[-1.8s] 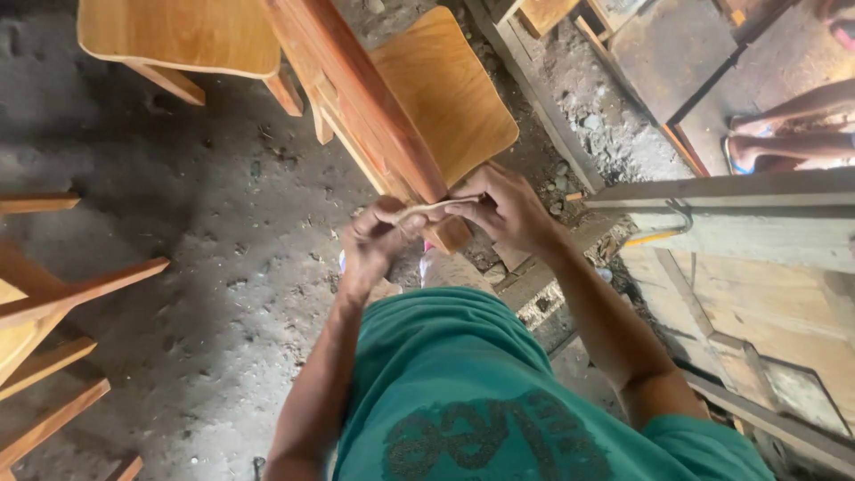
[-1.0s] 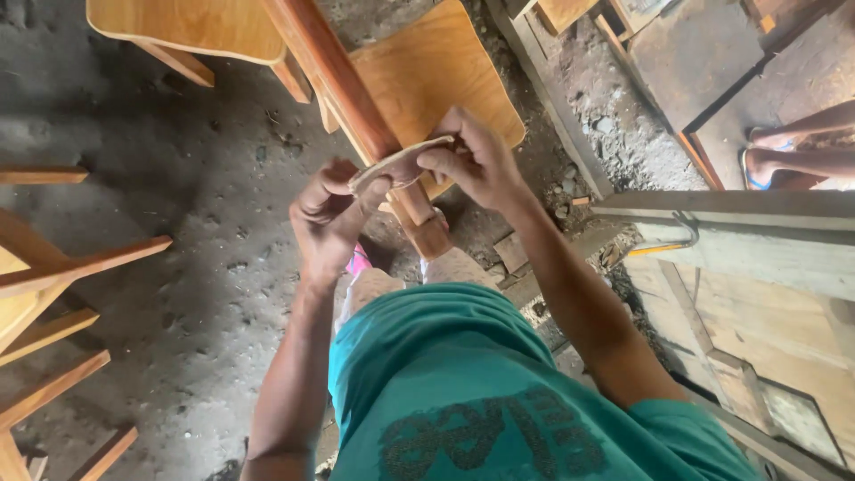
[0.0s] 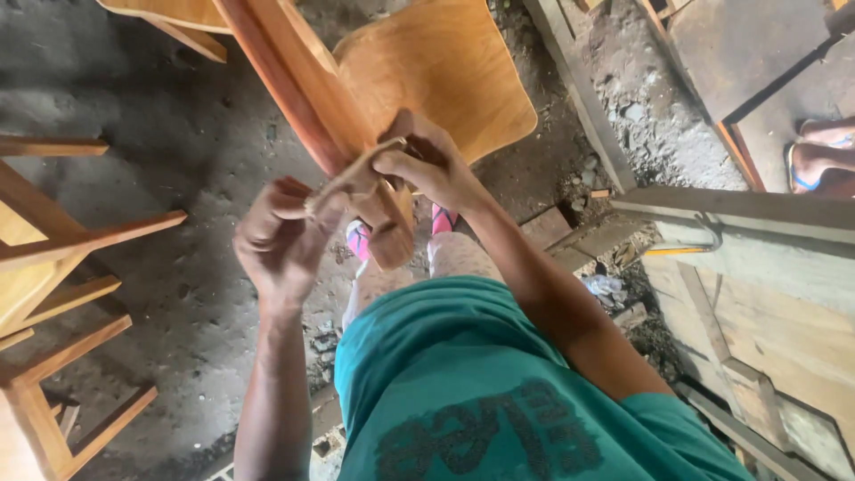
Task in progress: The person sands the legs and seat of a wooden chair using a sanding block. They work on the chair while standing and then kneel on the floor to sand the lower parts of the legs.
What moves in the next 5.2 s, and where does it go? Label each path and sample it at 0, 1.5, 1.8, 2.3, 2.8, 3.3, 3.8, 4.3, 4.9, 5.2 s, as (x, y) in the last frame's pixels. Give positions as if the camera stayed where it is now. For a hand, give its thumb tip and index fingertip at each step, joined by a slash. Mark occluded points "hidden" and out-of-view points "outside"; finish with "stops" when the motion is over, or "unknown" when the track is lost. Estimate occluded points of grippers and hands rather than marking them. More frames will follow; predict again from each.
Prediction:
wooden chair with reddish backrest: (361, 94) (361, 94) (361, 94) (361, 94) (371, 106) (372, 110) (369, 112) stops
folded sandpaper: (354, 174) (374, 213) (365, 193) (424, 205) (480, 145) (453, 183) (401, 219) (455, 173) (385, 227) (374, 236)
left hand: (344, 201)/(326, 220) (371, 233)/(352, 240) (351, 216)/(337, 227) (398, 246)/(377, 211) (416, 263)/(395, 213) (453, 259)/(361, 219) (436, 246)/(381, 221) (423, 231)/(375, 211) (431, 243)/(374, 215) (427, 249)/(393, 224)
right hand: (377, 165)/(378, 161) (405, 195)/(407, 190) (384, 181)/(390, 180) (439, 202)/(444, 188) (502, 151)/(500, 148) (484, 173)/(473, 171) (429, 208)/(401, 215) (498, 151)/(469, 156) (420, 215)/(393, 215) (407, 228)/(379, 228)

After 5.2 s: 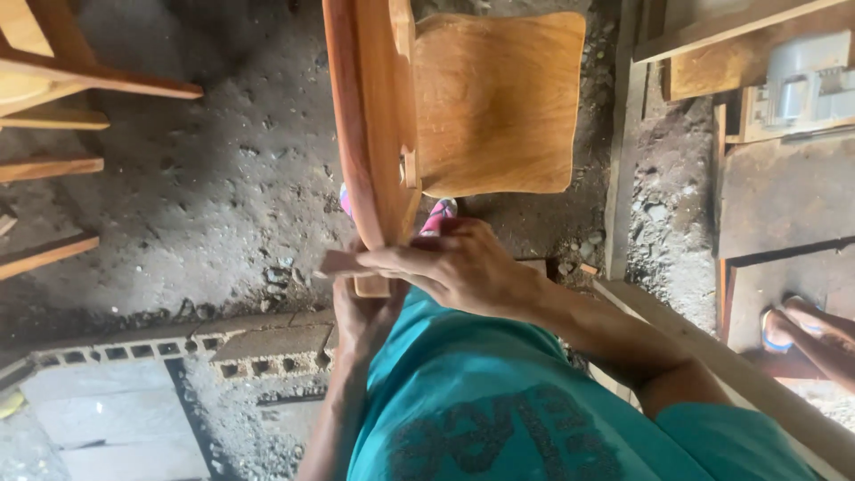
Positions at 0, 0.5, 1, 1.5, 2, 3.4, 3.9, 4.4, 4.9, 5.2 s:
wooden chair with reddish backrest: (412, 114) (406, 129) (404, 131) (405, 128) (406, 129) (414, 113) (413, 121) (419, 122) (405, 139) (405, 134)
folded sandpaper: (354, 265) (440, 240) (372, 251) (377, 256) (409, 237) (363, 243) (366, 249) (394, 245) (367, 237) (390, 218)
left hand: (401, 278)/(381, 242) (401, 259)/(370, 215) (405, 265)/(373, 214) (405, 263)/(386, 243) (399, 260)/(370, 218) (401, 277)/(372, 248) (393, 271)/(382, 241) (397, 280)/(359, 226) (407, 293)/(383, 252) (403, 297)/(381, 248)
right hand: (388, 271)/(362, 260) (486, 244)/(461, 230) (392, 251)/(399, 243) (392, 254)/(404, 261) (417, 243)/(435, 233) (369, 244)/(411, 252) (371, 256)/(407, 251) (403, 247)/(434, 253) (378, 271)/(405, 245) (396, 237)/(404, 216)

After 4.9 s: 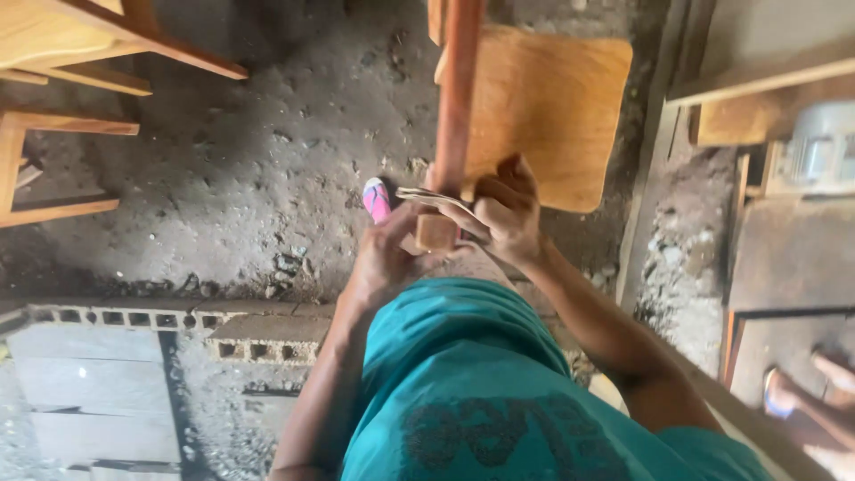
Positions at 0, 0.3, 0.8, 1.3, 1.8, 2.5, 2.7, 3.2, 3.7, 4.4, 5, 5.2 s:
wooden chair with reddish backrest: (481, 114) (470, 113) (455, 123) (484, 99) (469, 95) (473, 108) (474, 100) (487, 116) (490, 105) (510, 106) (519, 108) (520, 109)
folded sandpaper: (434, 199) (456, 186) (478, 181) (442, 192) (482, 191) (485, 167) (467, 162) (515, 186) (445, 188) (452, 199) (451, 182) (454, 190)
left hand: (467, 258)/(449, 215) (471, 255)/(457, 204) (463, 253)/(437, 176) (469, 257)/(449, 201) (476, 263)/(449, 200) (476, 249)/(450, 180) (472, 251)/(447, 188) (469, 248)/(443, 185) (468, 254)/(434, 199) (456, 256)/(420, 206) (424, 187)/(442, 180) (453, 245)/(451, 189)
right hand: (442, 232)/(466, 214) (459, 205)/(469, 187) (483, 193)/(513, 207) (452, 183)/(491, 212) (465, 196)/(480, 196) (486, 183)/(503, 178) (468, 172)/(493, 179) (504, 190)/(519, 212) (448, 197)/(479, 214) (449, 197)/(473, 204) (447, 195)/(465, 208) (453, 196)/(472, 213)

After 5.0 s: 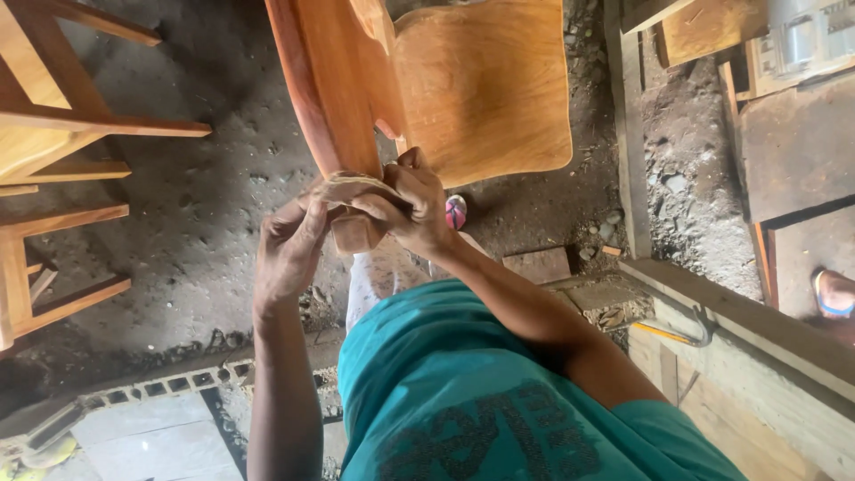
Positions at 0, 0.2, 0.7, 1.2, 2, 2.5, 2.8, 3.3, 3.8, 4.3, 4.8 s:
wooden chair with reddish backrest: (398, 94) (396, 94) (395, 97) (420, 91) (444, 89) (413, 93) (403, 91) (380, 89) (370, 90) (326, 82) (367, 81)
folded sandpaper: (357, 186) (362, 193) (381, 199) (447, 186) (499, 164) (383, 214) (347, 226) (431, 217) (482, 188) (343, 227) (361, 220)
left hand: (327, 199)/(348, 186) (373, 248)/(358, 193) (362, 249)/(346, 214) (383, 203)/(279, 77) (379, 173)/(300, 47) (397, 241)/(361, 209) (389, 247)/(309, 193) (399, 240)/(346, 205) (384, 246)/(341, 210) (330, 258)/(294, 185) (307, 217)/(322, 210)
right hand: (356, 200)/(384, 207) (360, 199)/(390, 210) (380, 208)/(402, 207) (451, 195)/(459, 208) (507, 186)/(504, 174) (406, 215)/(389, 198) (375, 233)/(344, 214) (465, 218)/(442, 206) (515, 197)/(493, 185) (371, 236)/(363, 219) (403, 229)/(410, 203)

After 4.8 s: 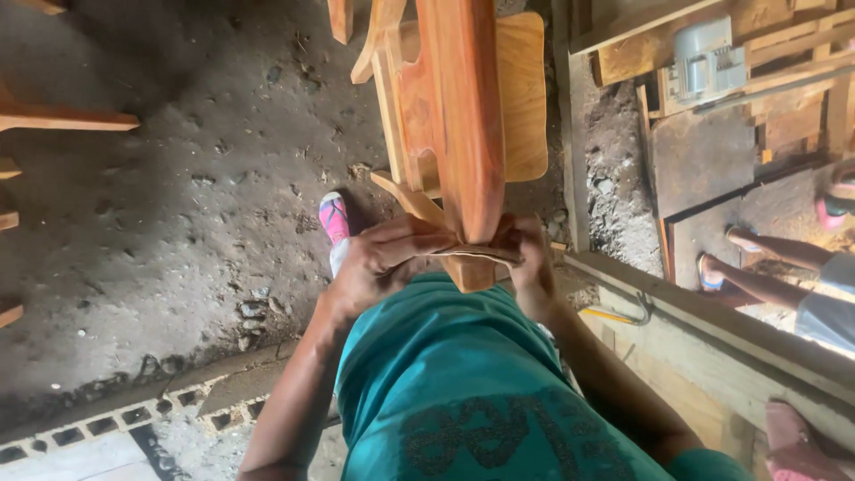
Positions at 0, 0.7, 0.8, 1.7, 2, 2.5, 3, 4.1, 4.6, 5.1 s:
wooden chair with reddish backrest: (461, 114) (459, 118) (454, 119) (450, 122) (448, 119) (452, 116) (458, 118) (507, 111) (479, 104) (529, 87)
folded sandpaper: (470, 251) (456, 260) (477, 253) (370, 235) (408, 263) (462, 253) (391, 248) (527, 235) (573, 171) (529, 173)
left hand: (440, 254)/(451, 245) (411, 265)/(430, 258) (429, 266)/(442, 261) (346, 248)/(355, 243) (375, 273)/(386, 271) (412, 257)/(433, 257) (358, 259)/(369, 247) (461, 245)/(454, 193) outside outside
right hand: (498, 256)/(495, 230) (426, 253)/(467, 222) (415, 251)/(446, 226) (429, 249)/(434, 226) (436, 239)/(463, 218) (430, 234)/(454, 233) (422, 251)/(451, 227) (516, 230)/(537, 220) (583, 204)/(586, 179) (540, 186)/(535, 181)

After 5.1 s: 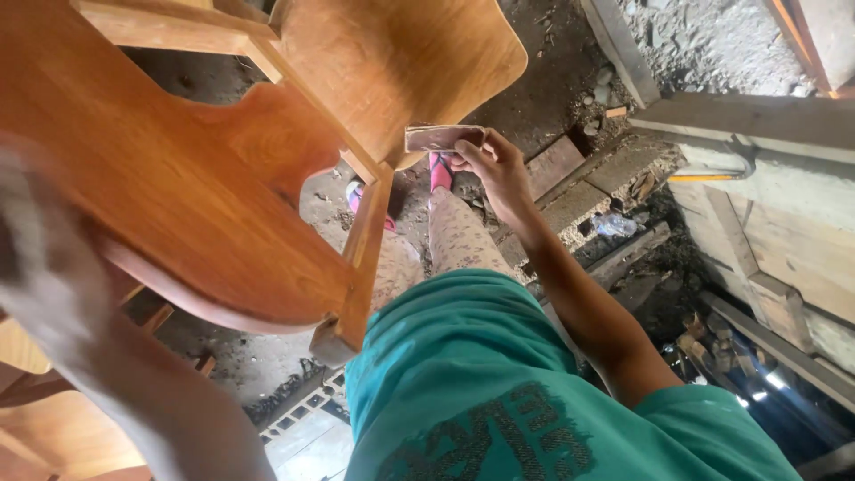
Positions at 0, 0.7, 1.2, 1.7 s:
wooden chair with reddish backrest: (294, 127) (307, 133) (322, 130) (263, 148)
folded sandpaper: (444, 138) (451, 110) (468, 159) (471, 180)
left hand: (47, 177)/(24, 160) (234, 264)/(117, 286) (301, 292)/(154, 317) (147, 165)/outside
right hand: (461, 148)/(458, 140) (466, 119)/(461, 112) (476, 164)/(477, 166) (486, 187)/(476, 180)

